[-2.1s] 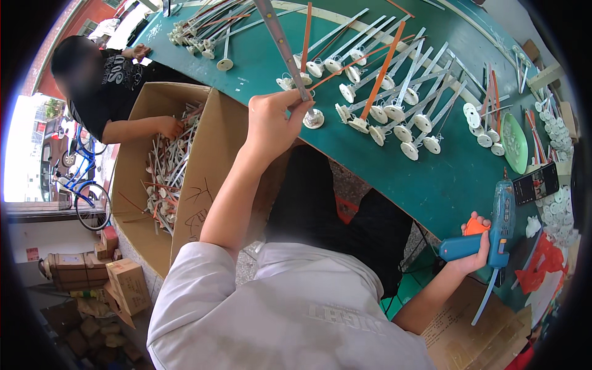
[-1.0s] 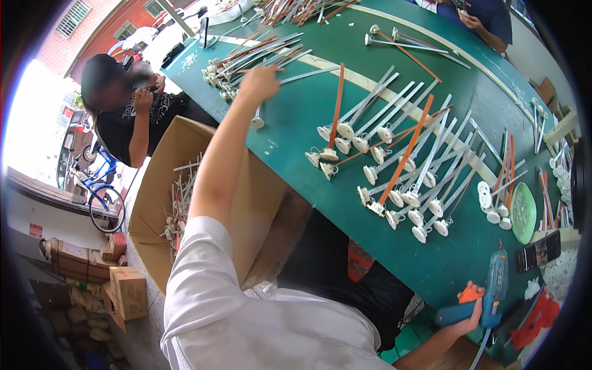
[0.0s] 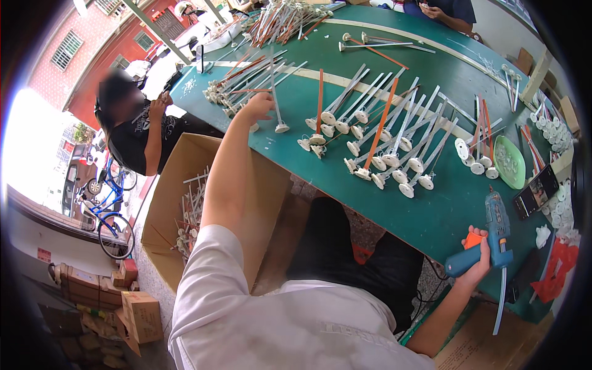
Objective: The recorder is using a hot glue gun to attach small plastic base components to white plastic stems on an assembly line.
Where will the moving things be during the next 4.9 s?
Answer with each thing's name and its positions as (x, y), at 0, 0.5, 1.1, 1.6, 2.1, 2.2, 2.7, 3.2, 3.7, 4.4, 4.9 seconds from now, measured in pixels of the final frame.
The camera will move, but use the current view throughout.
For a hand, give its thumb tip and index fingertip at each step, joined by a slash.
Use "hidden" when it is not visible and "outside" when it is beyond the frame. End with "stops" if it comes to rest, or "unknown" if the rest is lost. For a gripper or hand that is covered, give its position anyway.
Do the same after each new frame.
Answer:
blue hot glue gun: (491, 236) (491, 238) (386, 249) (391, 250) (395, 253) (393, 251) (384, 247) (382, 246) (379, 249) (370, 251) (395, 255)
LED strip with round white base: (276, 94) (275, 86) (274, 148) (275, 147) (299, 149) (300, 145) (294, 139) (290, 144) (290, 143) (298, 141) (293, 128)
left hand: (277, 103)/(276, 104) (308, 135)/(302, 118) (359, 182)/(357, 176) (356, 179)/(359, 178) (349, 176)/(357, 177) (353, 183)/(361, 183) (354, 180)/(360, 184) stops
right hand: (488, 240)/(484, 229) (483, 243)/(483, 230) (377, 268)/(379, 261) (379, 268)/(384, 262) (381, 271)/(384, 262) (379, 270)/(382, 261) (370, 266)/(375, 260) (369, 264)/(373, 260) (367, 268)/(371, 264) (366, 268)/(372, 260) (385, 273)/(392, 271)

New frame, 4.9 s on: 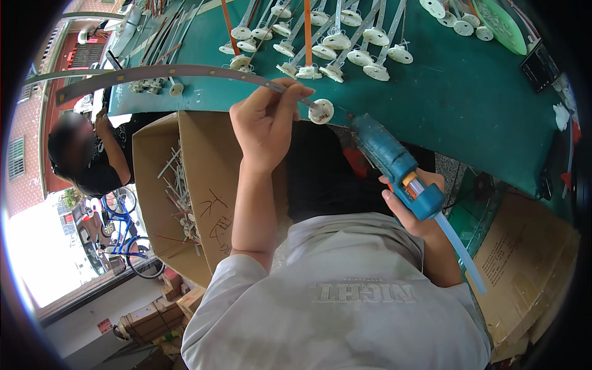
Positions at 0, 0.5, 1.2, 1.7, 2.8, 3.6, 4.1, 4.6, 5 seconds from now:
blue hot glue gun: (393, 165) (397, 158) (365, 170) (371, 167) (428, 141) (503, 119) (508, 117) (506, 115) (505, 113)
LED strip with round white base: (194, 71) (220, 54) (246, 60) (246, 61) (236, 73) outside outside outside outside
left hand: (300, 88)/(303, 88) (308, 94)/(303, 88) (317, 96)/(311, 100) (318, 97)/(312, 99) (318, 102)/(313, 100) outside (220, 18)/(217, 14) (244, 26)/(247, 18) (179, 44)/(180, 34)
right hand: (388, 192)/(397, 187) (391, 187)/(397, 177) (364, 194)/(371, 190) (366, 194)/(374, 189) (410, 166)/(409, 153) (502, 137)/(493, 118) (506, 132)/(496, 115) unknown

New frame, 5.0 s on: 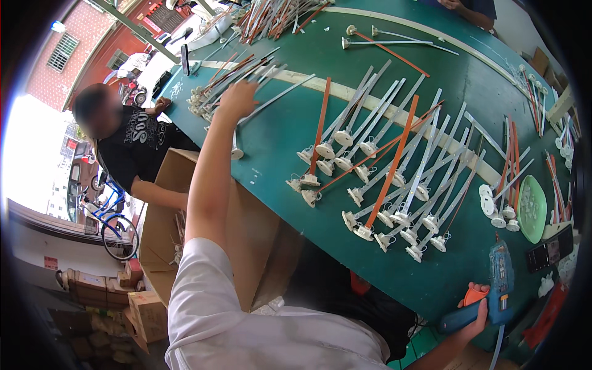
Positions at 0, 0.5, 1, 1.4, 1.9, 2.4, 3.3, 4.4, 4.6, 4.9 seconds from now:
blue hot glue gun: (495, 287) (497, 283) (497, 279) (493, 291) (391, 330) (387, 317) (391, 327) (479, 303) stops
LED strip with round white base: hidden (226, 69) (177, 82) (252, 199) (345, 262) (320, 218) (316, 265) (371, 156) (396, 128) (395, 130)
left hand: (255, 96)/(260, 86) (228, 78)/(230, 75) (160, 68)/(162, 66) (177, 100)/(177, 75) (375, 280)/(374, 274) (371, 261)/(369, 260) (337, 266)/(348, 268) (377, 149)/(375, 135) (379, 102)/(368, 92) (266, 93)/(261, 89)
right hand: (486, 300)/(486, 285) (489, 293)/(488, 279) (491, 287)/(490, 274) (481, 298)/(485, 282) (377, 346)/(382, 343) (371, 334)/(377, 328) (376, 343)/(380, 338) (459, 315)/(467, 295) (467, 316)/(473, 296) (464, 320)/(471, 297)

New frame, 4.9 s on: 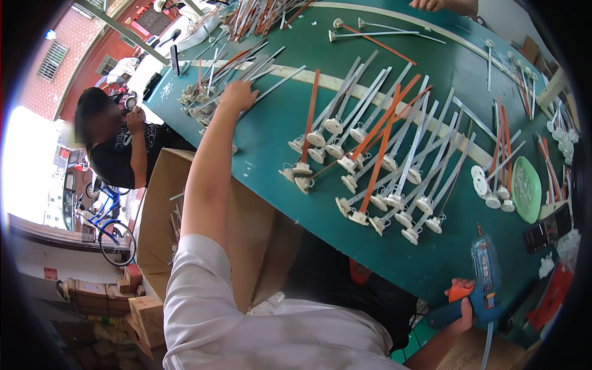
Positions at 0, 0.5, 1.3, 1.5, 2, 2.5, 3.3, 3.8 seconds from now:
blue hot glue gun: (480, 285) (484, 281) (484, 273) (484, 274) (482, 274) (483, 279) (490, 289) (489, 290)
LED strip with round white base: hidden (213, 78) (349, 218) (348, 195) (344, 149) (332, 194) (346, 179) (346, 179)
left hand: (257, 87)/(251, 84) (223, 96)/(224, 97) (345, 218)/(350, 203) (343, 202)/(349, 182) (337, 162)/(347, 148) (329, 178)/(335, 172) (335, 171)/(345, 154) (334, 171)/(346, 156)
right hand: (465, 304)/(470, 280) (471, 298)/(475, 277) (475, 283)/(477, 266) (474, 285)/(476, 268) (471, 287)/(474, 268) (469, 297)/(473, 275) (475, 307)/(478, 289) (476, 308)/(478, 290)

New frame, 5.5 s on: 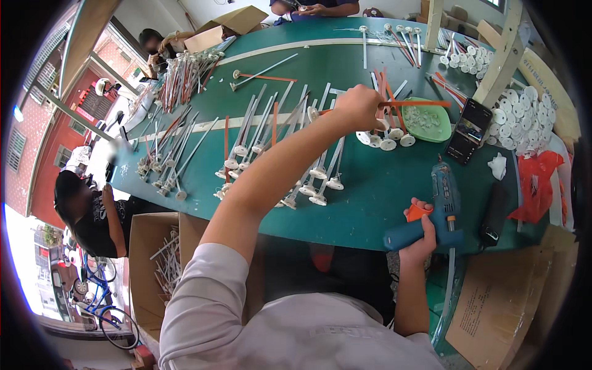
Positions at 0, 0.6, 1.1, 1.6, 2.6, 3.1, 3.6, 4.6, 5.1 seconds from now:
blue hot glue gun: (440, 211) (381, 234) (328, 264) (322, 264) (320, 266) (320, 266) (326, 265) (317, 264) (320, 263)
LED strip with round white base: (384, 105) (197, 226) (204, 214) (200, 222) (198, 219) (200, 214) (214, 203) (233, 199) (232, 198)
left hand: (386, 125)/(377, 109) (188, 230)/(236, 227) (213, 226)/(260, 221) (207, 236)/(260, 226) (211, 231)/(260, 222) (208, 228)/(257, 220) (220, 222)/(252, 223) (233, 217)/(266, 213) (232, 216)/(266, 213)
right hand: (427, 217)/(428, 203) (379, 259)/(369, 240) (325, 286)/(319, 274) (319, 285)/(318, 280) (317, 287)/(318, 285) (318, 287)/(318, 282) (321, 289)/(318, 275) (314, 284)/(316, 277) (317, 284)/(319, 279)

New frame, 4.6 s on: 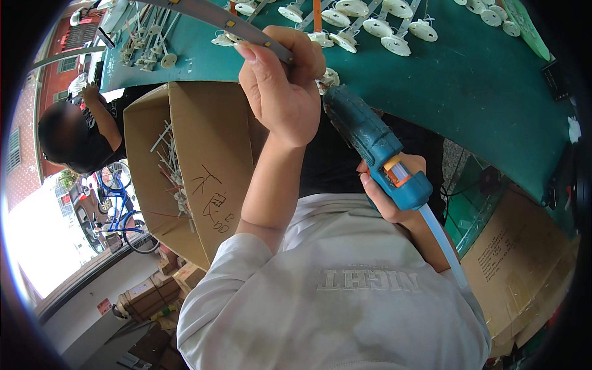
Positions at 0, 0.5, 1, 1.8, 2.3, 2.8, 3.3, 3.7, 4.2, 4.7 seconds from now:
blue hot glue gun: (375, 146) (380, 146) (379, 146) (393, 146) (393, 151) (514, 134) (525, 128) (530, 131) (528, 125) (528, 123)
LED strip with round white base: (236, 26) (234, 22) (228, 25) (241, 21) (189, 40) outside outside outside stops
left hand: (232, 53)/(307, 50) (231, 52)/(306, 49) (233, 53)/(305, 53) (308, 50)/(304, 31) (312, 67)/(309, 57) outside outside outside (174, 24)/(160, 17) (150, 12)/(139, 15)
right hand: (368, 178)/(372, 168) (372, 179)/(377, 171) (374, 178)/(378, 165) (384, 181)/(388, 163) (383, 184)/(385, 166) (502, 161)/(494, 130) (520, 147)/(516, 123) (521, 149)/(516, 125) (520, 139)/(516, 118) (519, 131)/(514, 110)

